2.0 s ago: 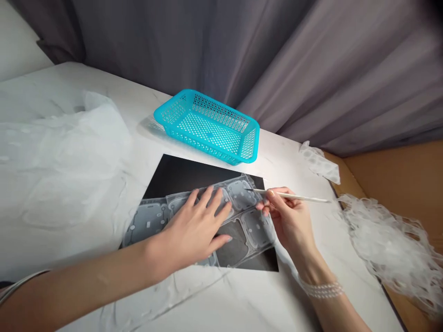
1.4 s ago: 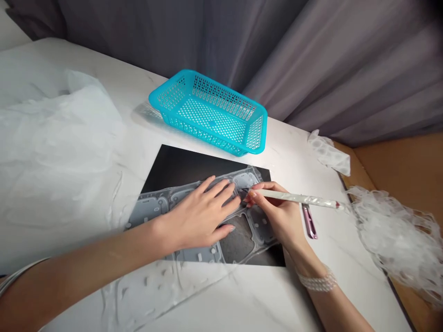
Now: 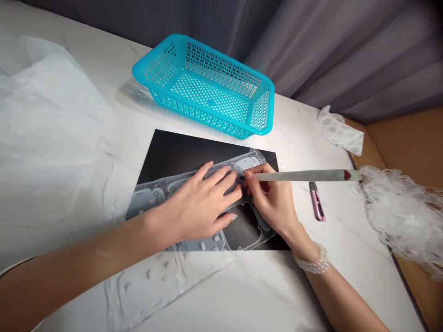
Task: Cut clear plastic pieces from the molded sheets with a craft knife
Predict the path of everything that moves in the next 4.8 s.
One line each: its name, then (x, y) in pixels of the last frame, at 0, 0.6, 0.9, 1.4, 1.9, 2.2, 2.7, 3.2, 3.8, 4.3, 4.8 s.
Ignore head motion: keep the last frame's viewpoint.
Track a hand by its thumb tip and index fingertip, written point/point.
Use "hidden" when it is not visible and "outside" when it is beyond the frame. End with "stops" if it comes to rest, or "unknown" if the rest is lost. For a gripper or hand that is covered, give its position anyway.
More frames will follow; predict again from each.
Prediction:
craft knife with wrapped handle: (299, 175) (301, 197) (292, 206) (282, 209) (249, 212) (238, 209) (415, 188) outside (330, 255) (293, 215) hidden
clear molded plastic sheet: (190, 226) (191, 230) (190, 232) (190, 233) (194, 223) (198, 214) (201, 219) (209, 282) (197, 246) (195, 235) hidden
clear plastic piece: (247, 166) (247, 166) (247, 166) (247, 166) (247, 166) (248, 166) (316, 162) (240, 211) (240, 207) (242, 190) (263, 215)
left hand: (236, 211)/(241, 188) (236, 212)/(240, 187) (236, 211)/(240, 185) (232, 212)/(237, 184) (230, 209)/(237, 183) (228, 208)/(237, 183) (229, 210)/(243, 184) (262, 158)/(278, 196) (274, 215)/(269, 210) (278, 194)/(271, 188) (347, 223)/(326, 207)
right hand: (246, 173)/(245, 181) (248, 184)/(247, 192) (247, 181)/(242, 181) (244, 186)/(239, 184) (239, 188)/(230, 175) (237, 185)/(230, 176) (353, 163)/(346, 158) (378, 219)/(322, 186) (280, 205)/(312, 215) (287, 186)/(297, 201) (382, 255)/(435, 297)

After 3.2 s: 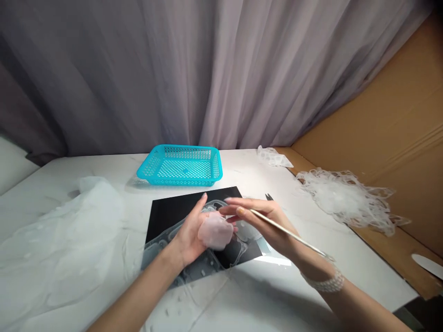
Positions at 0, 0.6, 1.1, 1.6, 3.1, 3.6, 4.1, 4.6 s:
craft knife with wrapped handle: (285, 231) (265, 235) (251, 222) (302, 247) (290, 231) (292, 230) (288, 216) (289, 207)
clear molded plastic sheet: (192, 256) (191, 260) (192, 261) (203, 253) stops
clear plastic piece: (215, 231) (219, 232) (216, 219) (218, 224) (219, 217) (221, 216) (209, 204) (192, 169)
left hand: (210, 195)/(232, 213) (233, 224)/(232, 224) (227, 211)/(226, 210) (230, 208)/(230, 206) (218, 212)/(228, 199) (204, 200)/(225, 199) (206, 201)/(214, 185) (197, 179)/(197, 166)
right hand: (241, 203)/(230, 198) (233, 217)/(248, 215) (242, 206)/(249, 212) (241, 214)/(269, 223) (240, 210)/(263, 215) (241, 208)/(264, 214) (253, 194)/(263, 210) (259, 187)/(262, 201)

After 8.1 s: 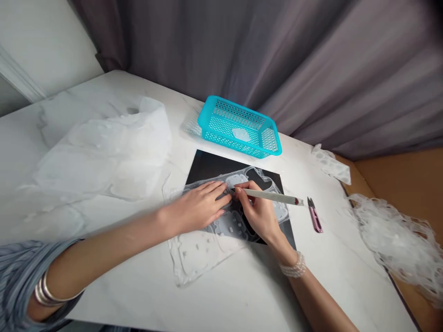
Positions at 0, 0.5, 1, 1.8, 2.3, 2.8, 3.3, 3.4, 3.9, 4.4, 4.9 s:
craft knife with wrapped handle: (270, 196) (260, 194) (251, 212) (346, 206) (339, 219) (269, 220) (317, 221) (320, 225) (301, 229) (309, 210) (309, 210)
clear molded plastic sheet: (218, 214) (216, 214) (216, 217) (221, 217) (220, 220) (222, 222) (221, 214) stops
clear plastic piece: (237, 183) (237, 183) (237, 183) (287, 190) (232, 210) (231, 200) (226, 186) (227, 185) (231, 179) stops
left hand: (223, 209)/(229, 196) (223, 208)/(229, 197) (223, 209)/(227, 196) (223, 207)/(233, 194) (254, 197)/(253, 202) (244, 188)/(246, 193) (242, 159)/(250, 162) (242, 161)/(251, 161) (225, 157)/(232, 170) (234, 176)/(233, 152) (235, 175)/(241, 161)
right hand: (237, 188)/(234, 191) (232, 188)/(229, 192) (234, 194)/(226, 195) (319, 188)/(313, 185) (282, 184)/(269, 190) (253, 186)/(269, 197) (264, 180)/(287, 192) (259, 184)/(284, 194) (260, 184)/(284, 204) (255, 182)/(279, 193) (255, 182)/(280, 195)

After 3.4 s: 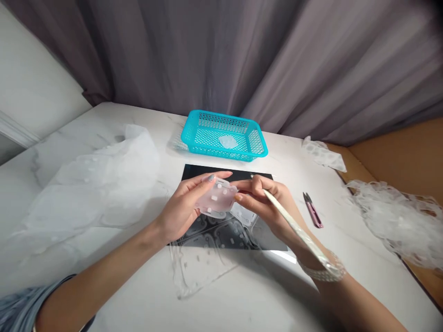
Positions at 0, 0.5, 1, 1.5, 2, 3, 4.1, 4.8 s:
craft knife with wrapped handle: (296, 228) (282, 234) (289, 212) (291, 212) (290, 210) (259, 159) (304, 184) (242, 196)
clear molded plastic sheet: (211, 228) (211, 228) (211, 228) (211, 228) (211, 228) (211, 228) (225, 208) (217, 213)
clear plastic piece: (217, 196) (221, 189) (219, 188) (220, 188) (221, 188) (237, 142) stops
left hand: (217, 174)/(229, 172) (206, 171)/(218, 181) (215, 189)/(215, 164) (216, 188)/(222, 172) (211, 185)/(223, 175) (193, 186)/(204, 172) (206, 186)/(210, 180) (205, 214)/(213, 205)
right hand: (237, 194)/(264, 200) (240, 193)/(266, 210) (236, 191)/(262, 198) (237, 191)/(265, 200) (238, 190)/(264, 198) (254, 144)/(258, 150) (280, 169)/(273, 174) (216, 195)/(211, 196)

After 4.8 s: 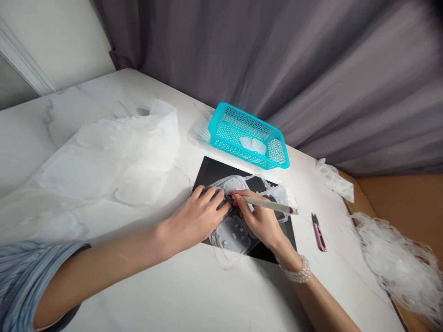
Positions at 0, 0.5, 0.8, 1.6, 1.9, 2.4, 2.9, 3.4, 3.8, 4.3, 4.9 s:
craft knife with wrapped handle: (264, 204) (264, 219) (254, 224) (323, 214) (353, 210) (317, 195) (316, 195) (311, 195) (341, 183) (293, 179) (241, 228)
clear molded plastic sheet: (235, 215) (239, 214) (240, 214) (241, 209) (243, 210) (246, 214) (246, 214) (246, 214) (246, 214) (234, 211) (231, 210)
clear plastic piece: (235, 186) (235, 186) (235, 186) (271, 196) (287, 200) (251, 197) (247, 198) (246, 197) (268, 175) (254, 144) (254, 144)
left hand: (220, 212)/(228, 204) (223, 213)/(228, 203) (221, 211)/(225, 201) (222, 213)/(230, 197) (231, 209)/(237, 194) (241, 197)/(248, 197) (239, 197)/(247, 194) (239, 197)/(248, 194) (233, 195)/(239, 190) (209, 245)/(214, 220) (209, 250)/(213, 220)

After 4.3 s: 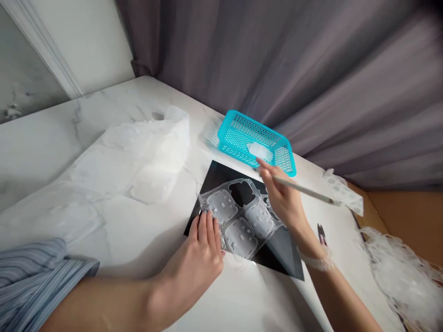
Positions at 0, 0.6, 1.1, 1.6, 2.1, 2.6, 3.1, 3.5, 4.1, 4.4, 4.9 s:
craft knife with wrapped handle: (299, 187) (246, 232) (242, 242) (238, 254) (237, 246) (335, 217) (337, 236) (293, 236) (278, 221) (348, 287) (357, 284)
clear molded plastic sheet: (239, 215) (236, 214) (238, 215) (239, 215) (240, 213) (244, 217) (253, 222) (260, 224) (256, 218) (266, 219) (266, 219)
clear plastic piece: (221, 205) (221, 205) (221, 205) (221, 205) (221, 205) (276, 205) (231, 215) (231, 216) (228, 201) (242, 214) (243, 219)
left hand: (213, 246)/(219, 222) (213, 252)/(218, 222) (208, 254)/(214, 224) (202, 251)/(211, 225) (206, 250)/(210, 213) (216, 239)/(215, 215) (249, 213)/(244, 216) (252, 218)/(242, 225) (247, 198)/(246, 199) (263, 210)/(272, 204) (263, 210)/(272, 200)
right hand: (260, 172)/(255, 160) (218, 217)/(207, 213) (218, 223)/(206, 219) (216, 221)/(205, 210) (216, 217)/(204, 205) (313, 205)/(305, 200) (286, 201)/(269, 208) (253, 207)/(273, 214) (262, 197)/(275, 209) (270, 215)/(301, 234) (272, 215)/(300, 235)

